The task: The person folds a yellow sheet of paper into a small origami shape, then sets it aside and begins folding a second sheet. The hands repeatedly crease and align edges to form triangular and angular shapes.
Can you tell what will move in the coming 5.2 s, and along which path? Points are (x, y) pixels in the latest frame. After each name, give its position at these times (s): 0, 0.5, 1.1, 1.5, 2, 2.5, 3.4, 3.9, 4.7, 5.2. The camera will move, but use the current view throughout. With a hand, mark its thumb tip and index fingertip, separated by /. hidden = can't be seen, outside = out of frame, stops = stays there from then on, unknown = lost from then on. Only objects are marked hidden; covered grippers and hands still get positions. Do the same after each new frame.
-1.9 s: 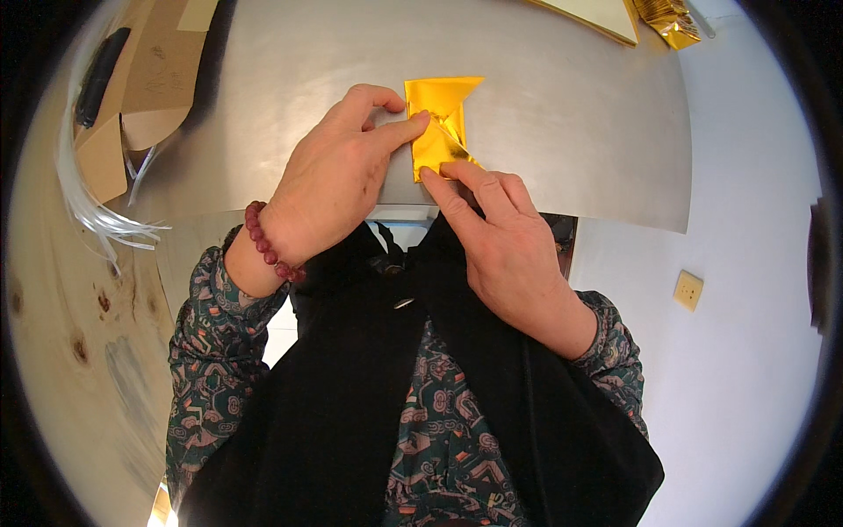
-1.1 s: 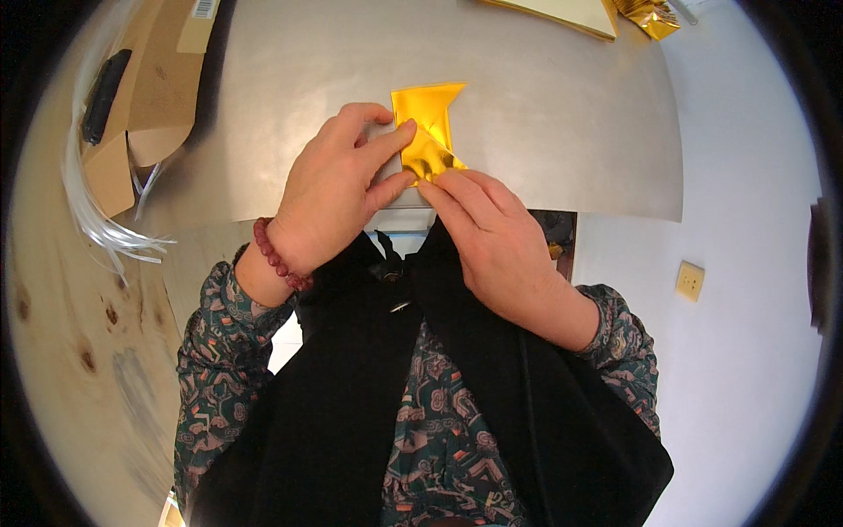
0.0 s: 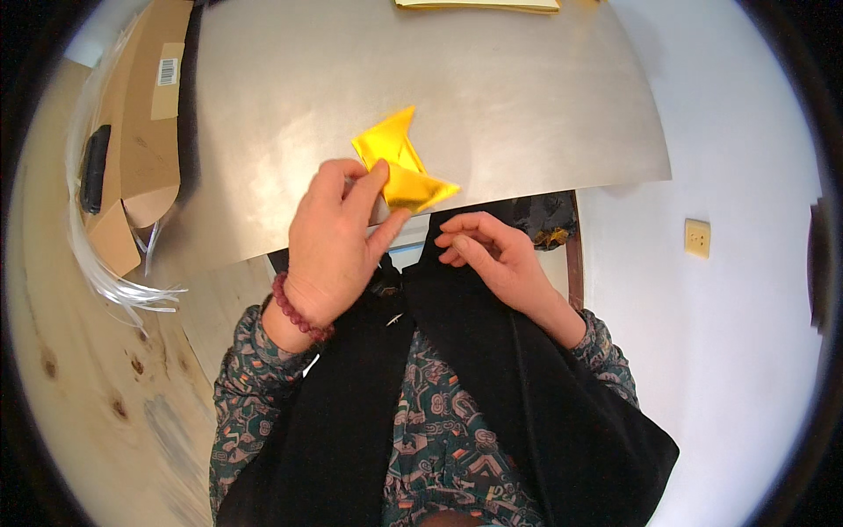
gold foil origami piece: (400, 163) (442, 174) (389, 122) (388, 126) (384, 127) (384, 156) (374, 156) (374, 164) stops
left hand: (392, 214)/(380, 170) (400, 228)/(378, 178) (377, 153)/(381, 139) (373, 146)/(387, 124) (327, 138)/(377, 123) (352, 149)/(382, 139) (390, 233)/(383, 171) (403, 239)/(387, 169) (394, 234)/(387, 165) (406, 256)/(411, 174)
right hand: (455, 241)/(443, 228) (462, 212)/(446, 200) (449, 136)/(457, 89) (404, 157)/(411, 129) (421, 127)/(435, 118) (413, 158)/(402, 135) (425, 222)/(393, 178) (433, 210)/(403, 161) (406, 183)/(381, 140) (433, 204)/(413, 158)

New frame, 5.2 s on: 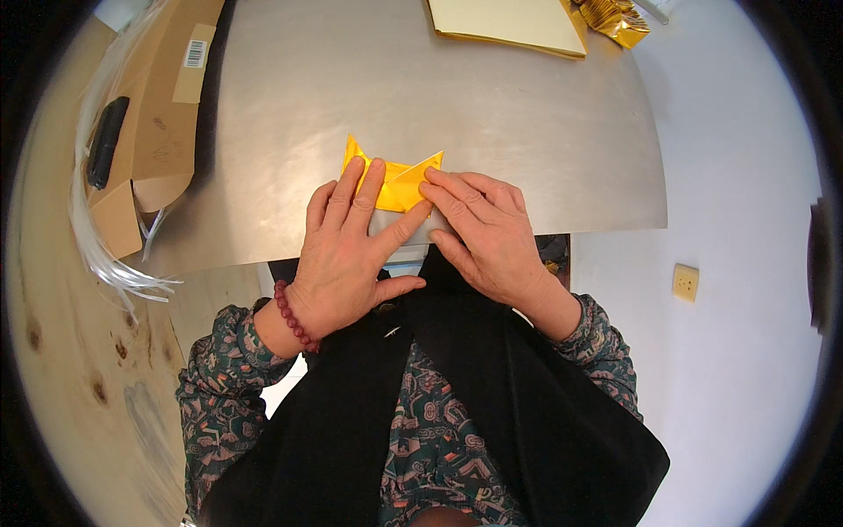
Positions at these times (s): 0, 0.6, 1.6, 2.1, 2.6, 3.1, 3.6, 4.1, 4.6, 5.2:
gold foil origami piece: (395, 184) (392, 184) (394, 183) (396, 178) (398, 177) (389, 176) (392, 173) (388, 172) (383, 174) (376, 167)
left hand: (409, 278)/(426, 201) (400, 280)/(431, 205) (400, 271)/(398, 179) (398, 262)/(400, 181) (355, 219)/(380, 181) (351, 198)/(357, 160) (343, 184)/(362, 145) (346, 190)/(359, 136) (350, 189)/(380, 158) (332, 154)/(320, 113)
right hand: (442, 232)/(430, 185) (448, 198)/(438, 159) (450, 231)/(427, 207) (421, 247)/(409, 195) (421, 247)/(403, 196) (425, 242)/(402, 192) (428, 241)/(407, 192) (420, 240)/(405, 190) (414, 238)/(404, 190) (406, 228)/(392, 183)

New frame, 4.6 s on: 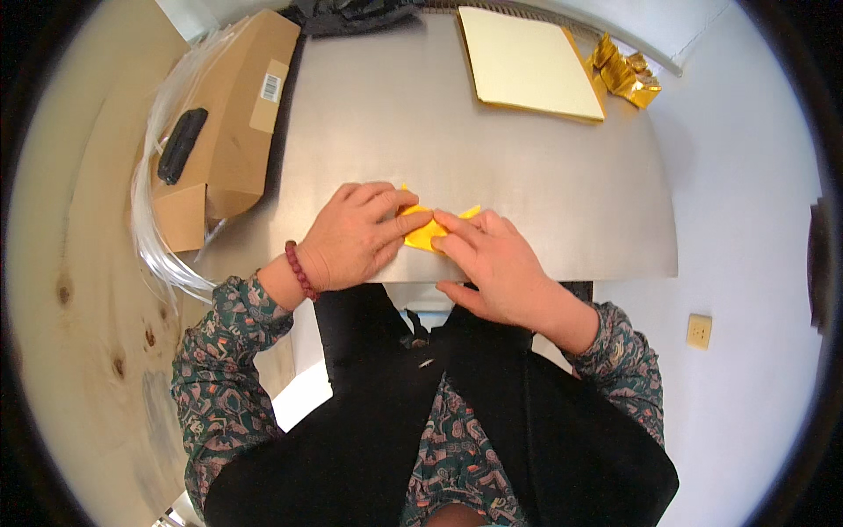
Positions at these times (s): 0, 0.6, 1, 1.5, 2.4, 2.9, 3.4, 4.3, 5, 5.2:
gold foil origami piece: (425, 228) (414, 228) (418, 190) (388, 104) (407, 156) (373, 112) (375, 105) (391, 115) (359, 52) (357, 50)
left hand: (396, 238)/(424, 214) (383, 207)/(374, 170) (379, 178)/(384, 165) (350, 116)/(361, 87) (382, 146)/(407, 153) (356, 135)/(391, 128) (360, 137)/(382, 127) (352, 135)/(393, 141) (376, 140)/(397, 149) (382, 140)/(404, 152)
right hand: (446, 286)/(442, 243) (441, 277)/(432, 237) (467, 236)/(471, 187) (445, 126)/(437, 105) (455, 133)/(440, 129) (449, 138)/(435, 120) (436, 154)/(424, 133) (441, 134)/(435, 131) (384, 60)/(387, 62) (383, 55)/(388, 54)

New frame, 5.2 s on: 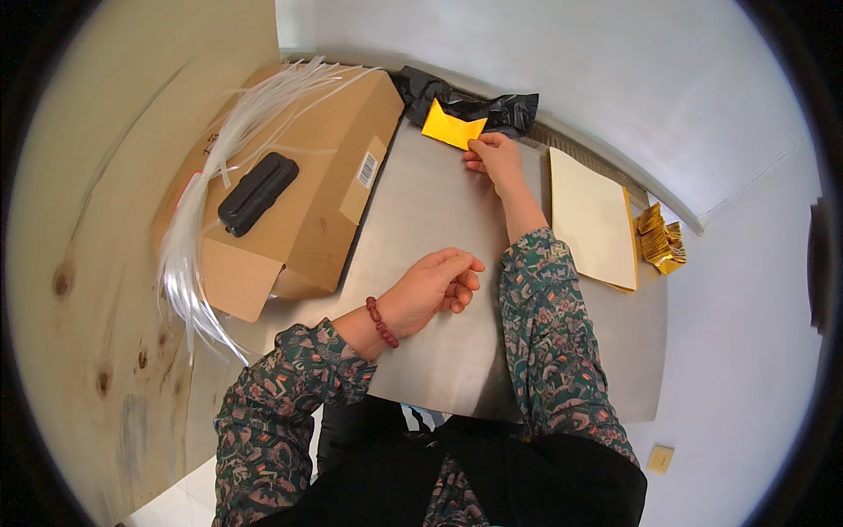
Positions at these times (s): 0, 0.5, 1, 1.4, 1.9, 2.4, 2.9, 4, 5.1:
gold foil sheet with cream back: (591, 220) (591, 220) (591, 220) (591, 220) (594, 216) (532, 293) (524, 369) (534, 333) (509, 361)
left hand: (465, 251)/(479, 268) (459, 250)/(470, 266) (452, 248)/(462, 260) (450, 247)/(462, 257) (448, 244)/(460, 256) (461, 356)/(498, 298) (419, 404)/(457, 378) (465, 290)/(455, 278) (440, 339)/(434, 305)
right hand: (468, 139)/(471, 138) (525, 230)/(535, 204) (559, 261)/(574, 231) (560, 258)/(572, 232) (575, 248)/(575, 238) (547, 348)/(542, 339) (550, 407)/(546, 401) (581, 344)/(583, 350) (573, 368)/(579, 372)

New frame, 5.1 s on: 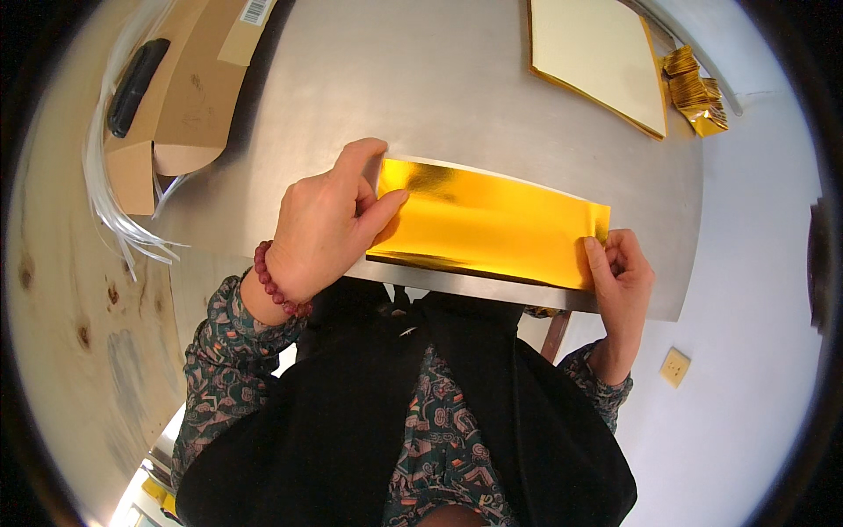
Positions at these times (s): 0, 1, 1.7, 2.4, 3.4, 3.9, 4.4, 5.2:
left hand: (394, 196)/(380, 151) (395, 194)/(383, 146) (398, 193)/(384, 148) (402, 188)/(384, 149) (373, 183)/(370, 143) (401, 191)/(387, 152) (411, 192)/(396, 150) unknown

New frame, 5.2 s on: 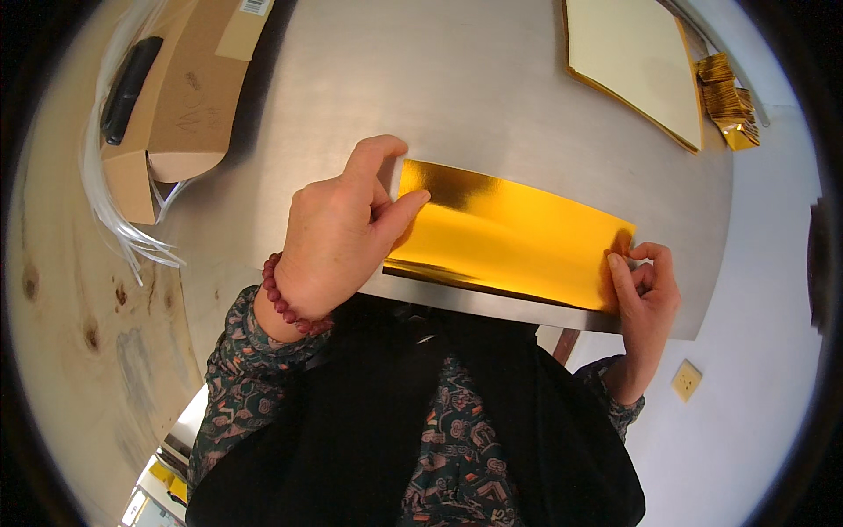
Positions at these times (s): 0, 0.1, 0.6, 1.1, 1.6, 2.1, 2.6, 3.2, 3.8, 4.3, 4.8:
gold foil sheet with cream back: (514, 236) (511, 235) (517, 231) (519, 227) (523, 226) (536, 218) (518, 223) (510, 214) (508, 201) (505, 206) (500, 213)
right hand: (616, 257)/(631, 256) (615, 256)/(631, 256) (607, 247)/(627, 250) (604, 239)/(625, 245) (632, 248)/(654, 240) (389, 298)/(439, 224) (555, 295)/(602, 251) (536, 243)/(562, 191) (564, 238)/(588, 190) (571, 241)/(591, 192) (569, 247)/(589, 197)

